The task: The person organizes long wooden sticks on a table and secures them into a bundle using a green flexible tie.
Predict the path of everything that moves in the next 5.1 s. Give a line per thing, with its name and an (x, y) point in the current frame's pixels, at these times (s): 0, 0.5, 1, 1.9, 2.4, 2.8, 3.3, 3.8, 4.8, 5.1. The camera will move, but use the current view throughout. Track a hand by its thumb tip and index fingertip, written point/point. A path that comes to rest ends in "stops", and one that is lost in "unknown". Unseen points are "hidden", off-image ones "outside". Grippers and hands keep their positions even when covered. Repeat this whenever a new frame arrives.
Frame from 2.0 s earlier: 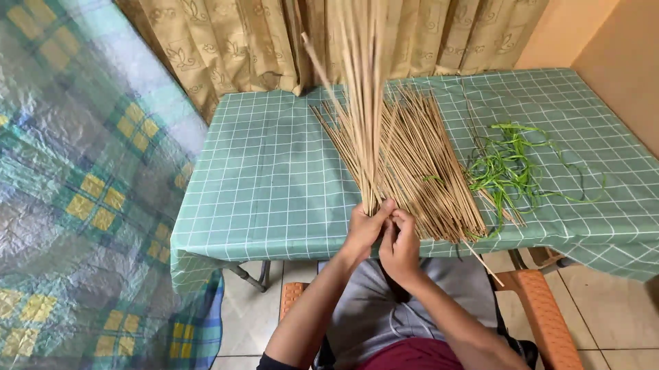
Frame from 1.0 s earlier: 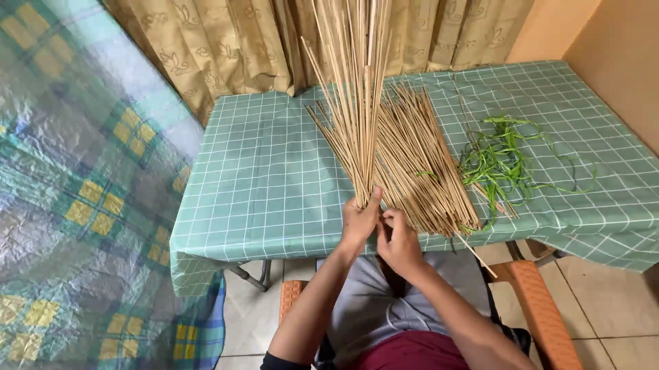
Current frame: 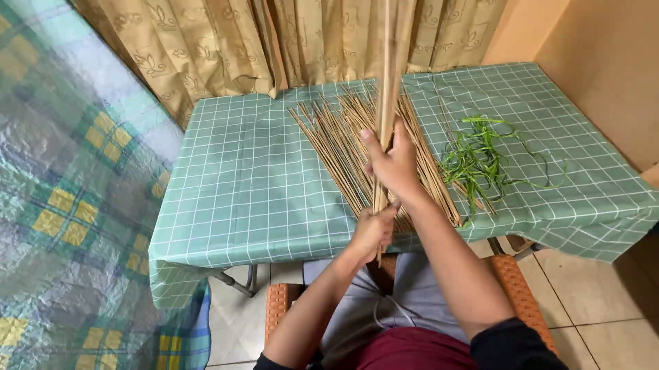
bundle of long wooden sticks: (387, 108) (320, 116) (322, 116) (317, 113) (324, 113) (349, 113) (320, 119) (294, 111) (383, 122) (378, 117)
long thin wooden stick: hidden hidden hidden (423, 131) (384, 167) (369, 176) hidden hidden hidden hidden
left hand: (395, 207)/(385, 210) (385, 170)/(385, 191) (330, 186)/(360, 214) (325, 185)/(354, 213) (333, 182)/(362, 202) (379, 193)/(376, 210) (361, 189)/(364, 206) (357, 158)/(359, 183) (412, 235)/(403, 246) (392, 219)/(393, 211)
right hand: (367, 131)/(374, 120) (428, 222)/(408, 199) (409, 202)/(411, 198) (436, 173)/(431, 160) (384, 196)/(387, 170) (370, 221)/(374, 200) (376, 237)/(379, 219) (429, 252)/(404, 230) (368, 161)/(368, 163) (364, 154)/(359, 153)

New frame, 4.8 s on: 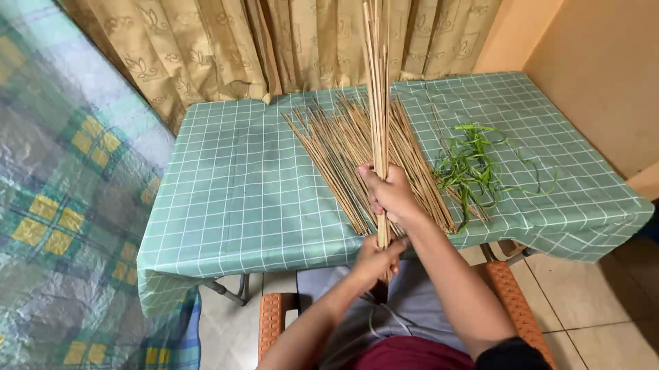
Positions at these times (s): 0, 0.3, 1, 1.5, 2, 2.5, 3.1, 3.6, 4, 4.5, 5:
bundle of long wooden sticks: (380, 128) (374, 123) (335, 116) (327, 121) (323, 119) (340, 124) (322, 129) (337, 132) (321, 136) (331, 136) (347, 131)
long thin wooden stick: hidden hidden hidden hidden (401, 147) (346, 129) hidden hidden hidden hidden hidden
left hand: (408, 242)/(399, 253) (388, 226)/(389, 218) (334, 196)/(361, 218) (330, 194)/(355, 216) (328, 194)/(354, 214) (369, 204)/(366, 216) (369, 197)/(375, 212) (387, 198)/(391, 221) (326, 195)/(357, 217) (333, 193)/(358, 217) (376, 202)/(374, 219)
right hand: (365, 168)/(365, 169) (361, 160)/(355, 159) (393, 216)/(401, 209) (396, 216)/(399, 215) (420, 202)/(417, 186) (373, 235)/(371, 231) (375, 237)/(376, 235) (390, 209)/(388, 196) (398, 216)/(409, 209) (425, 206)/(422, 205) (382, 229)/(376, 228)

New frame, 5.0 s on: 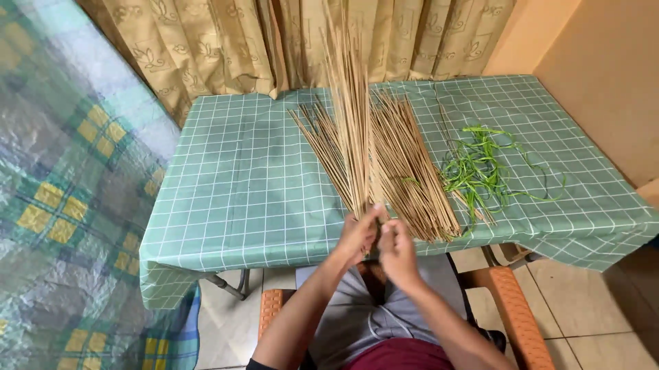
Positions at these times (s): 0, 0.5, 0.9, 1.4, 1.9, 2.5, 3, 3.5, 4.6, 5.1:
bundle of long wooden sticks: (353, 128) (345, 127) (313, 128) (320, 135) (394, 146) (413, 143) (408, 136) (337, 137) (346, 130) (347, 130)
left hand: (381, 202)/(378, 218) (383, 205)/(359, 214) (363, 196)/(371, 211) (377, 212)/(382, 235) (407, 239)/(403, 246) (399, 233)/(395, 223) (388, 213)/(389, 236) (332, 188)/(358, 212) (341, 191)/(366, 212) (370, 205)/(371, 216)
right hand: (386, 228)/(379, 228) (369, 240)/(373, 242) (386, 243)/(388, 254) (377, 236)/(373, 231) (368, 184)/(380, 173) (400, 140)/(395, 160) (387, 140)/(383, 153) (399, 232)/(405, 232) (390, 216)/(388, 200) (370, 228)/(379, 213)

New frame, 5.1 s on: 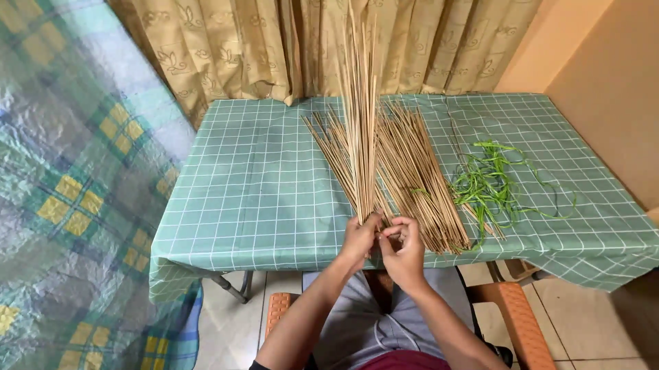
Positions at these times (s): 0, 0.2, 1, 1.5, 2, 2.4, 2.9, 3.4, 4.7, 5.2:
bundle of long wooden sticks: (362, 139) (369, 135) (394, 138) (383, 135) (378, 132) (377, 129) (364, 131) (366, 134) (410, 137) (355, 127)
left hand: (381, 213)/(381, 224) (378, 217)/(382, 222) (399, 247)/(397, 260) (380, 204)/(386, 233) (360, 197)/(376, 232) (360, 187)/(378, 225) (393, 212)/(378, 225) (381, 226)/(384, 231) (385, 212)/(400, 239) (354, 199)/(374, 224)
right hand: (381, 236)/(391, 221) (380, 215)/(399, 202) (380, 156)/(378, 163) (412, 201)/(408, 198) (416, 227)/(416, 225) (436, 222)/(430, 220) (380, 239)/(374, 227) (378, 206)/(399, 185) (418, 190)/(415, 177) (406, 236)/(404, 235)

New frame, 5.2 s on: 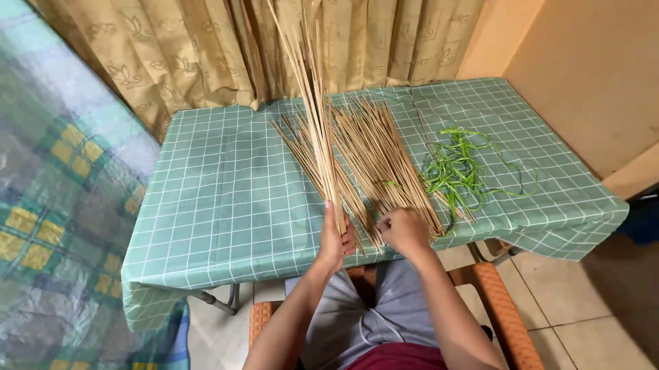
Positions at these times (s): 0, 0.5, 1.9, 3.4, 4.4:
tangle of green ties: (455, 169) (455, 169) (455, 169) (466, 139) (468, 156)
right hand: (382, 231)/(380, 230) (381, 235)/(381, 224) (382, 213)/(383, 211) (488, 109)/(486, 110) (485, 195)/(483, 191)

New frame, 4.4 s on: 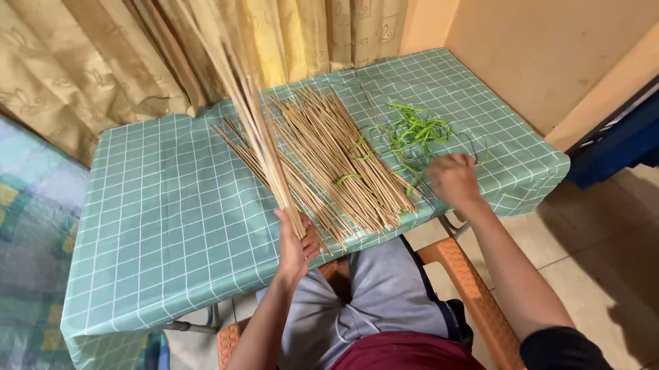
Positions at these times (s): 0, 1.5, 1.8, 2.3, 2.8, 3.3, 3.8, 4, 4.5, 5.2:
bundle of long wooden sticks: (257, 128) (254, 160) (225, 216) (201, 221) (190, 222) (203, 235) (177, 227) (131, 220) (154, 243) (187, 276)
green flexible tie: hidden (312, 143) (294, 182) (324, 161) (297, 184) (379, 121) (286, 161) (296, 186) (301, 187) (339, 201)
left hand: (272, 210)/(305, 226) (281, 214)/(283, 203) (249, 198)/(275, 217) (220, 193)/(245, 213) (312, 203)/(319, 207) (271, 205)/(286, 202) (270, 168)/(287, 170) (280, 185)/(293, 180) (282, 193)/(301, 191) (319, 226)/(336, 222)
right hand: (437, 169)/(434, 166) (324, 207)/(327, 190) (327, 225)/(318, 205) (359, 209)/(359, 191) (333, 231)/(328, 203) (371, 150)/(362, 167) (319, 206)/(304, 213) (341, 188)/(326, 193) (341, 206)/(322, 208) (356, 181)/(346, 191)

